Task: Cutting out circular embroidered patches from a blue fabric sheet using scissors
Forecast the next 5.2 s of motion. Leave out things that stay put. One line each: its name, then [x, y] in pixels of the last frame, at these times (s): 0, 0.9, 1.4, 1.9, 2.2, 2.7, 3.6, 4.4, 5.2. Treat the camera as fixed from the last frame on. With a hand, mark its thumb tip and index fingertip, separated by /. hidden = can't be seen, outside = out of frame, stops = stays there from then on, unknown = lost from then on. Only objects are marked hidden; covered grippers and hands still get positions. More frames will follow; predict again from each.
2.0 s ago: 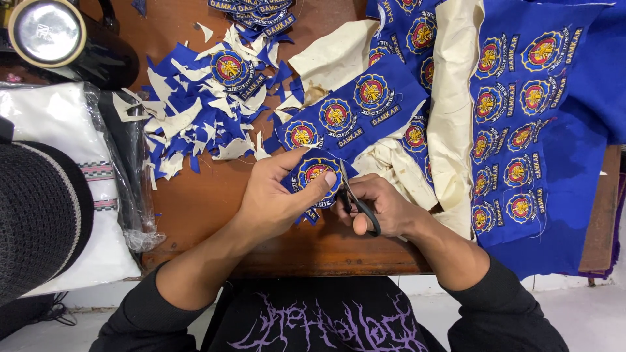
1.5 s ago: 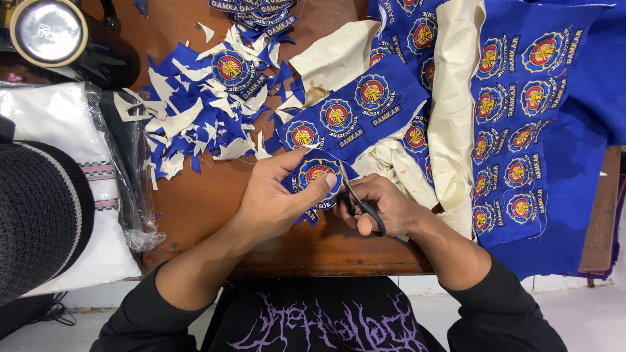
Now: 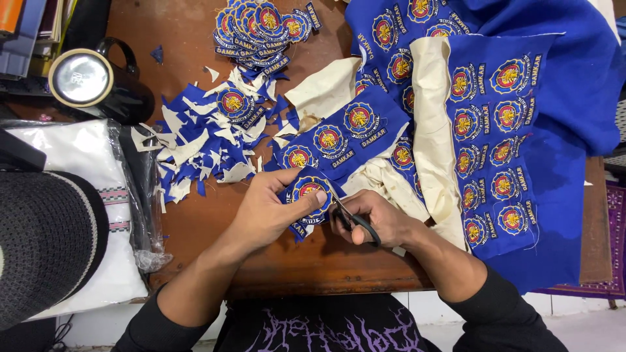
left hand: [324, 194]/[328, 185] [324, 189]/[321, 190] [327, 198]/[322, 199] [324, 202]/[321, 203] [325, 200]/[322, 203] [324, 196]/[323, 202] [324, 193]/[321, 202] [326, 190]/[323, 203] [324, 191]/[325, 193]
right hand: [350, 239]/[348, 241] [351, 237]/[350, 245] [353, 250]/[339, 245] [356, 253]/[340, 246] [351, 255]/[339, 244] [351, 251]/[335, 243] [352, 243]/[334, 241] [347, 240]/[341, 238] [345, 236]/[338, 237]

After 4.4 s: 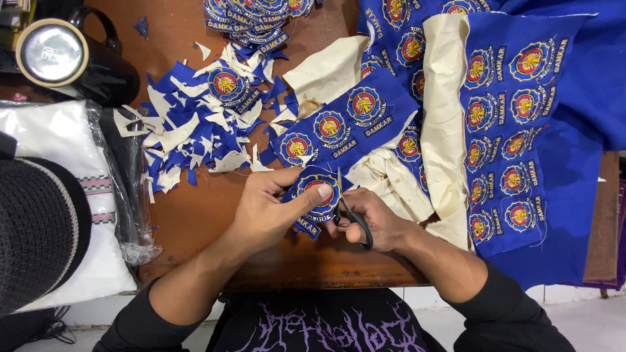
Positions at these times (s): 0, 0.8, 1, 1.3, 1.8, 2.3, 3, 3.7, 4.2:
left hand: [328, 186]/[325, 200] [326, 187]/[326, 188] [325, 186]/[325, 187] [322, 186]/[324, 187] [321, 183]/[323, 183] [323, 188]/[313, 208] [323, 188]/[310, 211] [321, 180]/[316, 188] [322, 183]/[317, 193]
right hand: [350, 241]/[342, 235] [348, 236]/[339, 234] [345, 238]/[339, 234] [343, 239]/[337, 235] [337, 237]/[339, 236] [344, 244]/[342, 234] stops

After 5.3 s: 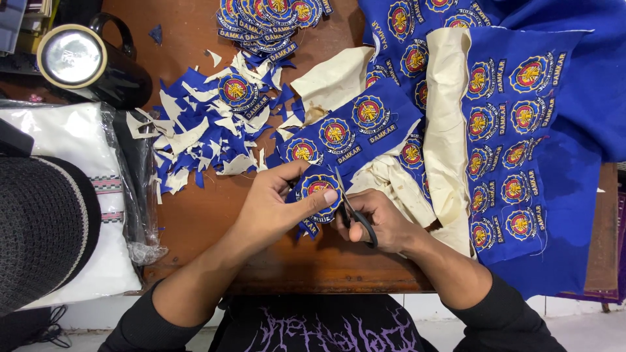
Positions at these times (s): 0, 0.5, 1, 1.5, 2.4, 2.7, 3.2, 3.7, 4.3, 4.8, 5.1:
left hand: [338, 190]/[331, 188] [328, 178]/[325, 178] [325, 184]/[322, 185] [320, 190]/[318, 191] [324, 188]/[322, 191] [323, 191]/[321, 192] [325, 193]/[321, 198] [326, 190]/[322, 196] [325, 190]/[321, 196] [339, 201]/[335, 208] [337, 200]/[334, 206]
right hand: [350, 236]/[348, 239] [342, 232]/[345, 237] [341, 236]/[347, 240] [348, 241]/[349, 242] [349, 243]/[340, 244] [351, 244]/[343, 244] [353, 247]/[344, 247] [356, 246]/[339, 246] [353, 247]/[337, 246] [358, 247]/[345, 242] [357, 250]/[345, 241]

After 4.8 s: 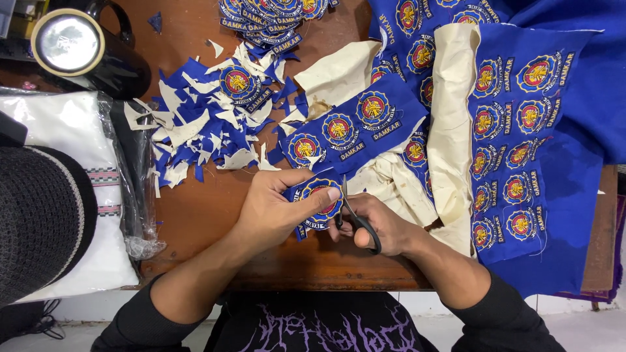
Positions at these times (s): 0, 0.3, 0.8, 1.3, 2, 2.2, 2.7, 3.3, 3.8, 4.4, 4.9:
black-handled scissors: [349, 213] [348, 214] [349, 214] [348, 213] [348, 213] [348, 214] [349, 215] [349, 213] [349, 209] [355, 198] [355, 201]
round embroidered blue DAMKAR patch: [320, 198] [319, 199] [321, 199] [322, 199] [324, 201] [324, 201] [325, 203] [326, 202] [323, 194] [330, 179] [328, 163]
left hand: [343, 198]/[340, 204] [342, 197]/[338, 203] [330, 192]/[327, 199] [332, 190]/[328, 203] [330, 189]/[326, 207] [334, 191]/[330, 209] [337, 191]/[335, 209] [334, 191]/[333, 206] [334, 185]/[330, 195] [311, 157]/[333, 171] [323, 173]/[326, 159]
right hand: [362, 245]/[347, 239] [361, 248]/[347, 239] [357, 247]/[349, 236] [353, 246]/[345, 239] [346, 245]/[335, 237] [347, 247]/[334, 237] [345, 246]/[341, 235] [342, 245]/[342, 234] [345, 239]/[337, 234] [344, 215]/[341, 223] [335, 212]/[347, 225]

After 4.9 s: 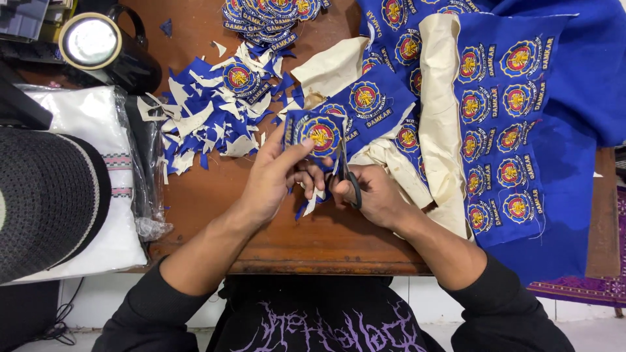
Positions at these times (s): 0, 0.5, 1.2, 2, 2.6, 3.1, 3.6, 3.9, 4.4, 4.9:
black-handled scissors: [346, 174] [346, 170] [356, 175] [354, 175] [342, 165] [347, 154] [352, 160] [352, 158] [343, 151] [347, 158]
round embroidered blue DAMKAR patch: [318, 135] [318, 133] [292, 120] [292, 116] [295, 119] [296, 120] [311, 116] [295, 120] [296, 126] [294, 126]
left hand: [312, 142]/[317, 134] [339, 140]/[337, 157] [308, 124]/[313, 148] [307, 119]/[310, 144] [311, 122]/[313, 149] [312, 127]/[308, 133] [316, 135]/[301, 126] [318, 137]/[312, 122] [317, 126]/[309, 122] [312, 123]/[310, 127]
right hand: [327, 183]/[341, 199] [336, 178]/[334, 200] [343, 201]/[322, 181] [335, 209]/[335, 189] [338, 171]/[329, 164] [337, 170]/[338, 149] [337, 172]/[343, 154] [337, 178]/[347, 161] [330, 166]/[329, 151] [329, 172]/[327, 157]

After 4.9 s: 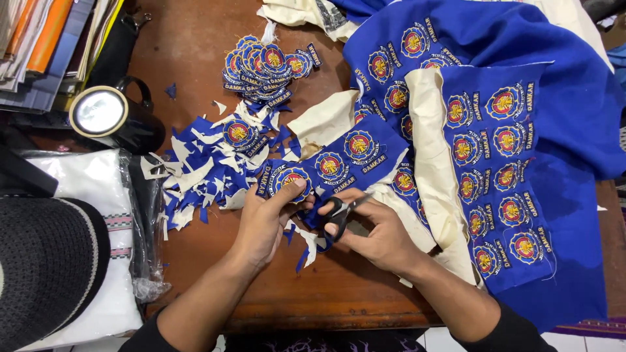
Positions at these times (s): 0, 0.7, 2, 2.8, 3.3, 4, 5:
black-handled scissors: [342, 213] [342, 208] [327, 229] [323, 232] [324, 230] stops
round embroidered blue DAMKAR patch: [289, 183] [290, 186] [278, 182] [274, 186] [279, 186] stops
left hand: [307, 180]/[305, 183] [306, 181]/[304, 184] [287, 174]/[288, 180] [287, 183]/[293, 195] [293, 184]/[292, 197] [295, 185]/[293, 196] [298, 188]/[294, 197]
right hand: [326, 229]/[323, 213] [328, 225]/[326, 210] [325, 251]/[322, 250] [324, 254]/[321, 251] [323, 252]/[321, 249] stops

